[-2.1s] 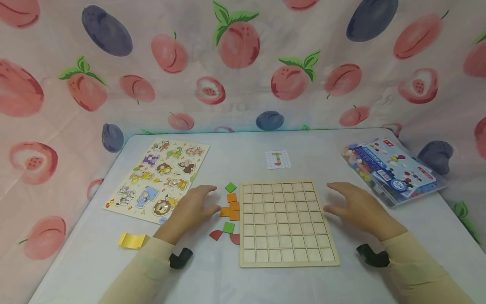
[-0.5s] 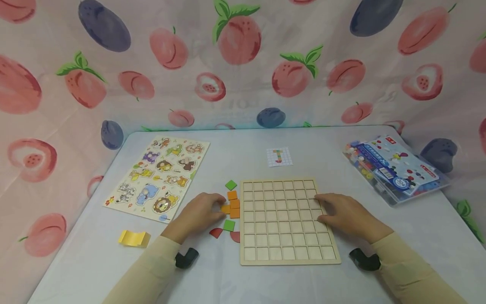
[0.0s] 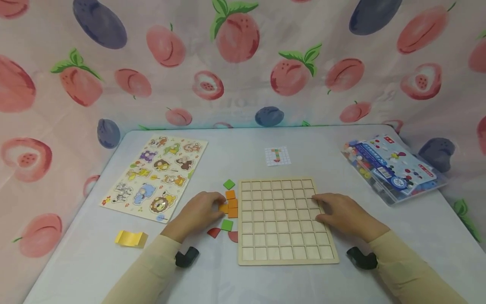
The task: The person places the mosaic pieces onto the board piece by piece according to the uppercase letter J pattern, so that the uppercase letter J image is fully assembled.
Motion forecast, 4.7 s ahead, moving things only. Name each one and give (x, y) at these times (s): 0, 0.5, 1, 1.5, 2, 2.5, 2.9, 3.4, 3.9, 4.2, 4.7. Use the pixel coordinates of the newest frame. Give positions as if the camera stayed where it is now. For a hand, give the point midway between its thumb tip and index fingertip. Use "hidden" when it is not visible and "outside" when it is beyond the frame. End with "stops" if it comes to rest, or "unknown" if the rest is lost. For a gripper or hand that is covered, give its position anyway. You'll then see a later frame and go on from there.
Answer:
orange square tile: (224, 208) (224, 207) (224, 207) (226, 203) (236, 199) (248, 196) (257, 196) (264, 194) stops
left hand: (227, 209) (227, 208) (226, 208) (228, 204) (239, 199) (250, 196) (259, 195) (266, 193) stops

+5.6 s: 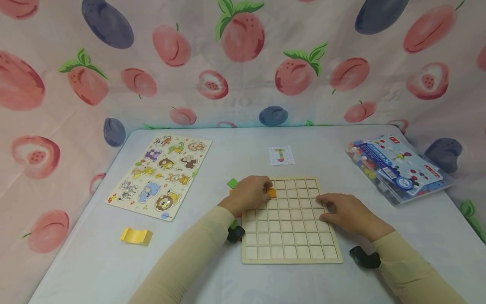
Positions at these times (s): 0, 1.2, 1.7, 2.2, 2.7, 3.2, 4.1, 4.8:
green square tile: (232, 183) (232, 183) (233, 182) (234, 183) (234, 182) (233, 182) (238, 180) (253, 184)
left hand: (272, 191) (242, 181) (236, 181) (235, 182) (234, 182) (233, 182) (237, 179) (254, 182)

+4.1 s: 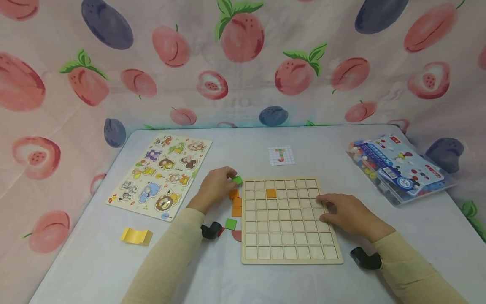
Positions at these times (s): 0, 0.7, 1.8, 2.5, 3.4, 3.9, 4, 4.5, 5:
green square tile: (238, 180) (253, 184) (276, 190) (279, 192) stops
left hand: (237, 179) (254, 182) (277, 189) (281, 190) stops

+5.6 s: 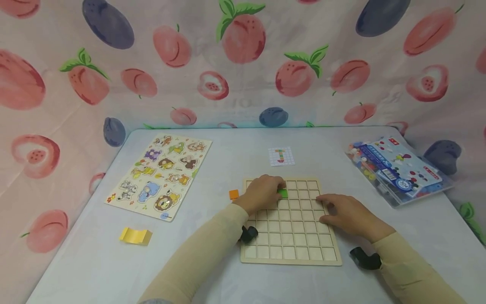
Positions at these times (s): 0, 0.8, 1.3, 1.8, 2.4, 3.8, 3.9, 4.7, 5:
left hand: (284, 192) (265, 190) (251, 193) (247, 194) (244, 195) (236, 193) stops

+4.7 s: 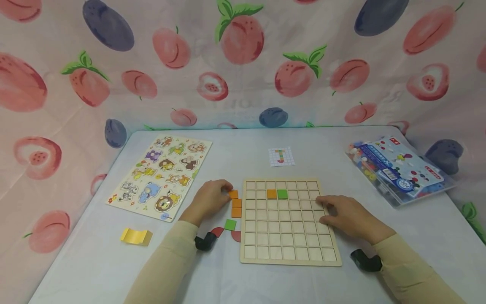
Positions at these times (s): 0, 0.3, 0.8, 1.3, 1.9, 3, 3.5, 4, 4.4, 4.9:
orange square tile: (233, 194) (232, 193) (232, 191) (238, 189) (248, 189) (268, 190) (274, 189) (279, 190) (283, 191) (287, 192)
left hand: (232, 193) (232, 193) (232, 191) (236, 187) (248, 189) (268, 190) (273, 189) (280, 188) (282, 188) (286, 189)

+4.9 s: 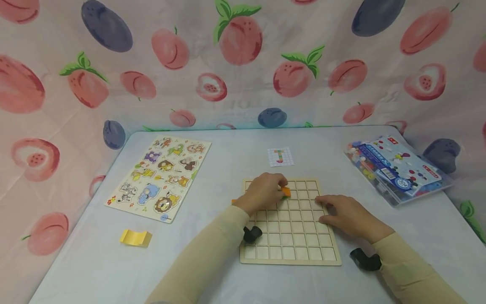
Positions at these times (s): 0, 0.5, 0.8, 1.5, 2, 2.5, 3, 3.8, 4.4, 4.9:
left hand: (285, 189) (289, 190) (291, 190) (291, 190) (292, 191) (293, 191) (293, 191) (291, 191) (282, 190) (266, 190)

